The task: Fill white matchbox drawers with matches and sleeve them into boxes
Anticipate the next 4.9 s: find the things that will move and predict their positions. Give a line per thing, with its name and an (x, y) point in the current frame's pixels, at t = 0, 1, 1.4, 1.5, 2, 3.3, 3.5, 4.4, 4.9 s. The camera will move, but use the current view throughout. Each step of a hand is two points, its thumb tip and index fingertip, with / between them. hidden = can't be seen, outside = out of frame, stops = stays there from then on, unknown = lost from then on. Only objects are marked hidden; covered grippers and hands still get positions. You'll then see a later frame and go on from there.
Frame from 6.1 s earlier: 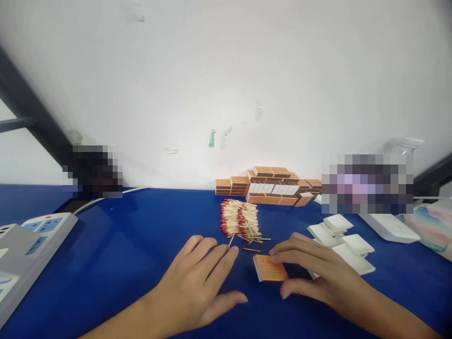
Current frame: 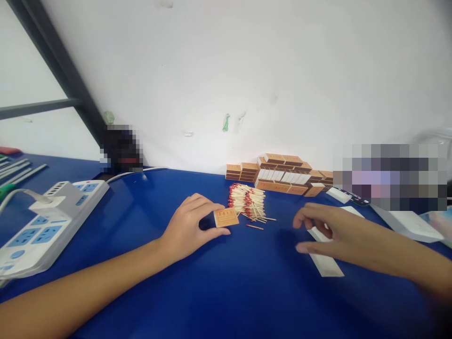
orange matchbox sleeve: (226, 218) (216, 204) (207, 213) (207, 212) (206, 205) stops
white matchbox drawer: (326, 264) (322, 259) (272, 244) (256, 245) (242, 242) (238, 235) stops
single red-tipped match: (255, 227) (255, 227) (255, 227) (255, 227) hidden (254, 223) (239, 243) stops
left hand: (229, 233)/(225, 210) (216, 213)/(215, 198) (221, 229)/(217, 206) (230, 247)/(231, 218) (240, 263)/(244, 236) (233, 247)/(236, 228) stops
right hand: (295, 240)/(296, 230) (336, 268)/(314, 241) (272, 256)/(279, 242) (253, 253)/(265, 240) (244, 230)/(262, 250) (264, 225)/(267, 229) (253, 236)/(252, 239) (267, 220)/(268, 222) (275, 216)/(277, 222)

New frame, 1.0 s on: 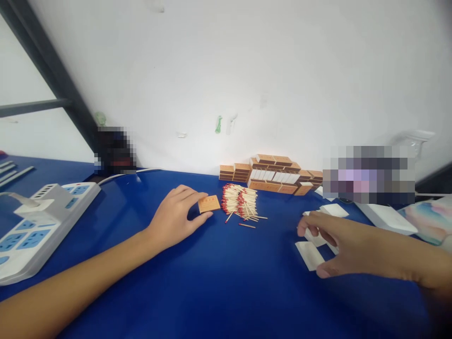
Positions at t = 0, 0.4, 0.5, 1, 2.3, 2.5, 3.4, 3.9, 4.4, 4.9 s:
orange matchbox sleeve: (209, 203) (201, 213) (200, 212) (199, 205) stops
white matchbox drawer: (310, 254) (263, 241) (247, 243) (234, 240) (230, 233) stops
single red-tipped match: (247, 225) (247, 225) (247, 225) hidden (246, 222) (232, 241) (229, 239) (229, 239) hidden hidden
single red-tipped match: hidden hidden hidden hidden hidden hidden (255, 217) (261, 215) (231, 236) (231, 237)
left hand: (210, 213)/(208, 198) (214, 228)/(210, 205) (223, 245)/(223, 217) (232, 260)/(236, 234) (226, 245)/(228, 227) (226, 246)/(229, 223) (226, 246)/(229, 224) (226, 246)/(229, 225) (227, 247)/(230, 220) (227, 248)/(232, 220)
right hand: (323, 262)/(303, 238) (263, 252)/(270, 239) (245, 250)/(257, 238) (237, 229)/(254, 247) (256, 223)/(259, 227) (245, 234)/(245, 237) (259, 218)/(260, 221) (266, 214)/(269, 220) (241, 236)/(236, 241) (238, 239)/(234, 244)

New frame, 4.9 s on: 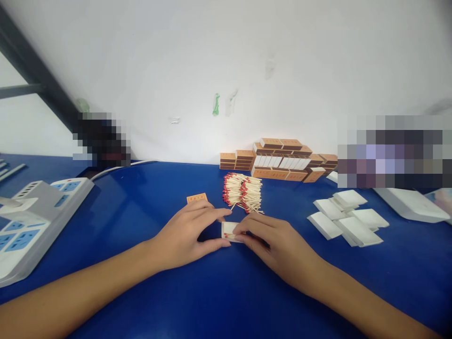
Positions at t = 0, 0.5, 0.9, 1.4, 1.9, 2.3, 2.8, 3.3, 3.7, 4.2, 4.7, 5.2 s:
small bunch of red-tipped matches: hidden hidden hidden hidden (253, 215) (254, 215) (255, 215) (255, 218) (260, 212) (258, 210) (245, 221) (235, 231)
right hand: (240, 234)/(237, 240) (246, 225)/(243, 229) (266, 206)/(263, 207) (259, 212)/(259, 214) (260, 213)/(261, 217) (261, 214)/(263, 218) (262, 215)/(265, 221) (261, 216)/(265, 222) (267, 210)/(271, 218) (267, 206)/(268, 212) (256, 217)/(259, 223) (244, 231)/(247, 234)

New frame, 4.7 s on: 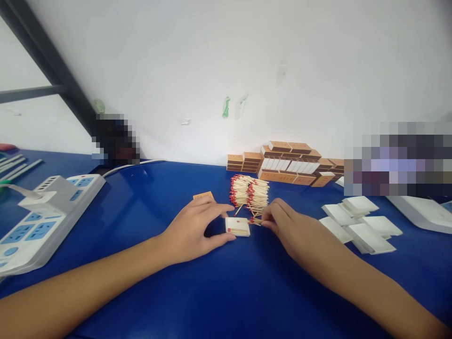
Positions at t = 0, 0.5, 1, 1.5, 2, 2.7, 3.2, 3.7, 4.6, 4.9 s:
white matchbox drawer: (237, 226) (240, 231) (242, 233) (240, 234) (241, 235) (241, 235) (237, 237) (238, 237) (244, 240) (244, 240)
small bunch of red-tipped matches: (253, 221) (243, 230) (244, 233) (241, 235) (241, 234) (241, 236) hidden hidden (244, 242) (244, 242)
left hand: (234, 237)/(235, 208) (239, 243)/(240, 214) (239, 246)/(240, 216) (239, 248)/(241, 217) (239, 249)/(241, 217) (240, 250)/(241, 219) (242, 256)/(244, 221) (243, 258)/(244, 222) (240, 253)/(242, 216) (240, 254)/(243, 217)
right hand: (264, 218)/(267, 225) (252, 231)/(255, 234) (257, 230)/(261, 235) (250, 237)/(254, 243) (254, 235)/(246, 241) (252, 237)/(257, 245) (245, 240)/(244, 248) (242, 241)/(241, 247) (257, 232)/(251, 231) (259, 231)/(258, 235)

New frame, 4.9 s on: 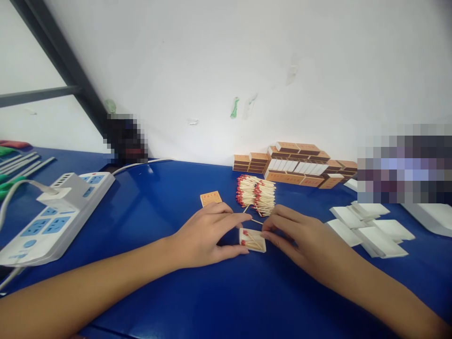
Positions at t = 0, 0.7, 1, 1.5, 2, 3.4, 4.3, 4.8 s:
single red-tipped match: (258, 222) (258, 222) (252, 232) hidden hidden hidden hidden hidden
few red-tipped matches: hidden hidden hidden (265, 214) (270, 220) (247, 237) stops
right hand: (267, 231)/(266, 236) (267, 221)/(271, 227) (266, 227)/(266, 233) (272, 216)/(274, 220) (278, 219)/(281, 224) (250, 239)/(254, 246) unknown

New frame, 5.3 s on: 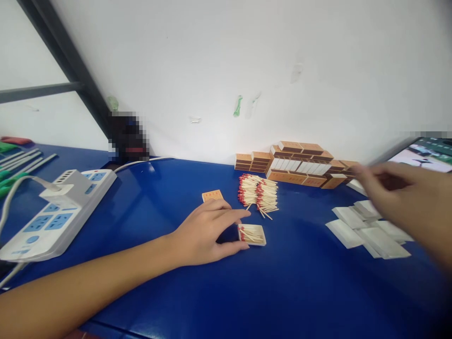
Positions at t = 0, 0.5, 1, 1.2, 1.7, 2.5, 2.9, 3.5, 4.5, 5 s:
left hand: (248, 247)/(249, 215) (248, 246)/(252, 213) (252, 252)/(266, 216) (252, 254)/(264, 217) (253, 252)/(260, 217) (248, 247)/(251, 213) (246, 246)/(251, 213) (248, 248)/(253, 216) (250, 250)/(255, 218) (247, 243)/(251, 211)
right hand: (337, 176)/(343, 180) (258, 231)/(260, 236) (254, 239)/(259, 245) (254, 236)/(263, 245) (254, 235)/(257, 243) (280, 207)/(282, 212) (267, 215)/(272, 214) (273, 211)/(274, 213) (278, 213)/(283, 220) (277, 210)/(281, 217)

